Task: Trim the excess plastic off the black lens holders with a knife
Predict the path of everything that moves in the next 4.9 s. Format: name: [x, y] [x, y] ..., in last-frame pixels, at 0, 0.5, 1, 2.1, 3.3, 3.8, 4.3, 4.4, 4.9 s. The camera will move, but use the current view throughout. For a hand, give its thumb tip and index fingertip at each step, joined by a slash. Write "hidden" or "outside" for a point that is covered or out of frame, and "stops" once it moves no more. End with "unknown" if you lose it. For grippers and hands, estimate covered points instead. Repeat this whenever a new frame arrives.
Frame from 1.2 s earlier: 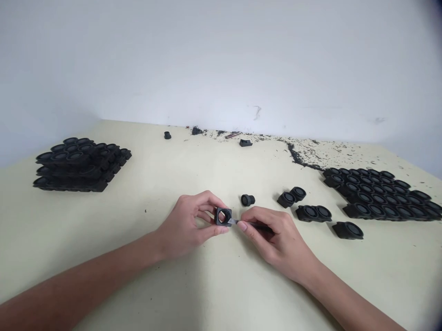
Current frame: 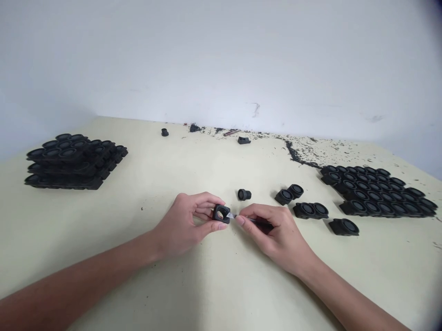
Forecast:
black square lens holder: [222, 214] [221, 214] [222, 214] [218, 223] [219, 227] stops
thin craft knife: [253, 221] [254, 218] [253, 217] [249, 227] [248, 237] stops
left hand: [227, 225]/[228, 210] [227, 226]/[226, 210] [227, 224]/[228, 208] [230, 242]/[221, 220] [233, 252]/[218, 227] [233, 250]/[221, 226] stops
right hand: [240, 221]/[239, 226] [241, 219]/[237, 220] [241, 220]/[236, 221] [236, 223]/[230, 227] [230, 232]/[235, 247] stops

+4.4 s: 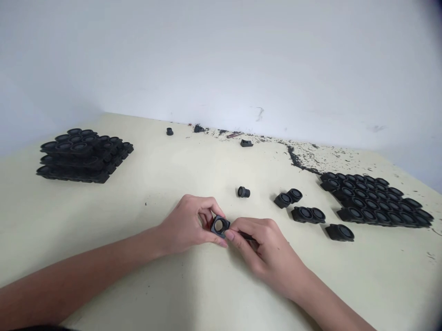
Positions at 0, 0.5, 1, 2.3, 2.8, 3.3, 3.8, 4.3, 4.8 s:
black square lens holder: [220, 225] [220, 224] [217, 215] [220, 222] stops
thin craft knife: [247, 235] [248, 237] [256, 228] [249, 230] [250, 231] [249, 233] [248, 239] stops
left hand: [231, 247]/[222, 223] [230, 245]/[221, 221] [226, 230]/[229, 212] [231, 244]/[225, 220] [231, 248]/[223, 222] stops
right hand: [230, 230]/[234, 244] [231, 230]/[236, 244] [237, 220]/[241, 234] [233, 226]/[231, 236] [232, 226]/[234, 238] [233, 229]/[235, 241] [232, 233]/[234, 246] [231, 232]/[233, 244] [231, 235]/[232, 248]

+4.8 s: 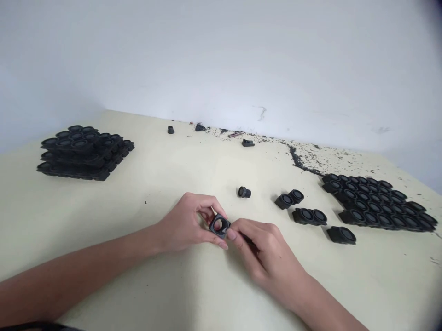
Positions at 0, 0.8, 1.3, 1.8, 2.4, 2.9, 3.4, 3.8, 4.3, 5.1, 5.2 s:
black square lens holder: [220, 225] [216, 211] [220, 217] [220, 223] [221, 226] [221, 227] [221, 226] [221, 223] [216, 203] [221, 213] [222, 217]
thin craft knife: [247, 239] [260, 225] [254, 233] [249, 237] [251, 241] [250, 241] [251, 237] [247, 245] [262, 236] [255, 233] [255, 233]
left hand: [230, 249]/[224, 223] [226, 227]/[227, 207] [229, 236]/[219, 213] [230, 243]/[228, 219] [230, 251]/[226, 227] [232, 251]/[227, 228] [232, 250]/[227, 228] [230, 246]/[227, 224] [227, 216]/[227, 201] [228, 225]/[230, 208] [229, 227]/[233, 212]
right hand: [231, 235]/[232, 249] [246, 216]/[245, 227] [238, 228]/[237, 237] [233, 235]/[229, 243] [233, 237]/[233, 252] [232, 238]/[236, 254] [232, 235]/[235, 251] [234, 240]/[239, 255] [243, 227]/[244, 239] [239, 227]/[236, 234] [239, 226]/[236, 234]

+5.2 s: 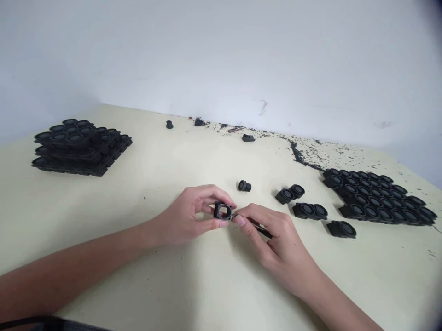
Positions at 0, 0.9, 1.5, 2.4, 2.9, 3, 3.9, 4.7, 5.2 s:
left hand: [229, 222]/[233, 206] [226, 230]/[238, 213] [226, 231]/[238, 212] [230, 232]/[234, 213] [232, 247]/[230, 218] [231, 247]/[231, 217] [229, 239]/[234, 216] stops
right hand: [240, 221]/[236, 229] [239, 222]/[243, 237] [237, 226]/[243, 242] [242, 221]/[242, 234] [238, 224]/[237, 235] [238, 224]/[237, 235] [236, 225]/[238, 240] [234, 227]/[240, 243] [233, 228]/[241, 245]

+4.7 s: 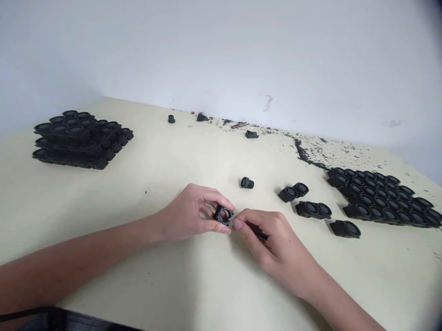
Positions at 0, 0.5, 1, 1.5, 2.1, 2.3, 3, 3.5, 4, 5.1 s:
thin craft knife: [252, 227] [252, 229] [254, 225] [253, 232] [251, 235] [254, 227] [261, 223] [249, 227] [247, 232] [254, 228]
right hand: [236, 224]/[242, 240] [235, 225]/[243, 242] [238, 224]/[241, 239] [239, 226]/[239, 237] [240, 227]/[240, 235] [242, 226]/[241, 235] [245, 217]/[246, 229] [238, 225]/[235, 232] [236, 229]/[233, 235] [242, 227]/[239, 232]

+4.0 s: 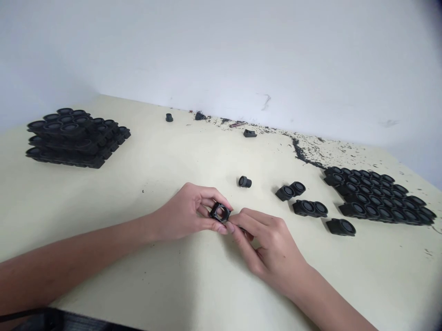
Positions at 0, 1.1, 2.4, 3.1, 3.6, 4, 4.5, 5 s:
thin craft knife: [244, 231] [251, 227] [252, 221] [244, 227] [242, 226] [244, 225] [244, 223] [246, 219]
left hand: [231, 235]/[232, 211] [230, 240]/[231, 214] [229, 232]/[229, 210] [227, 237]/[224, 208] [224, 230]/[233, 205] [228, 240]/[229, 209] [229, 242]/[224, 210] [230, 238]/[222, 209]
right hand: [234, 228]/[230, 234] [239, 225]/[236, 231] [242, 219]/[241, 224] [230, 221]/[232, 216] [228, 221]/[230, 217] [232, 225]/[232, 224] [234, 223]/[236, 222] [237, 220]/[238, 219]

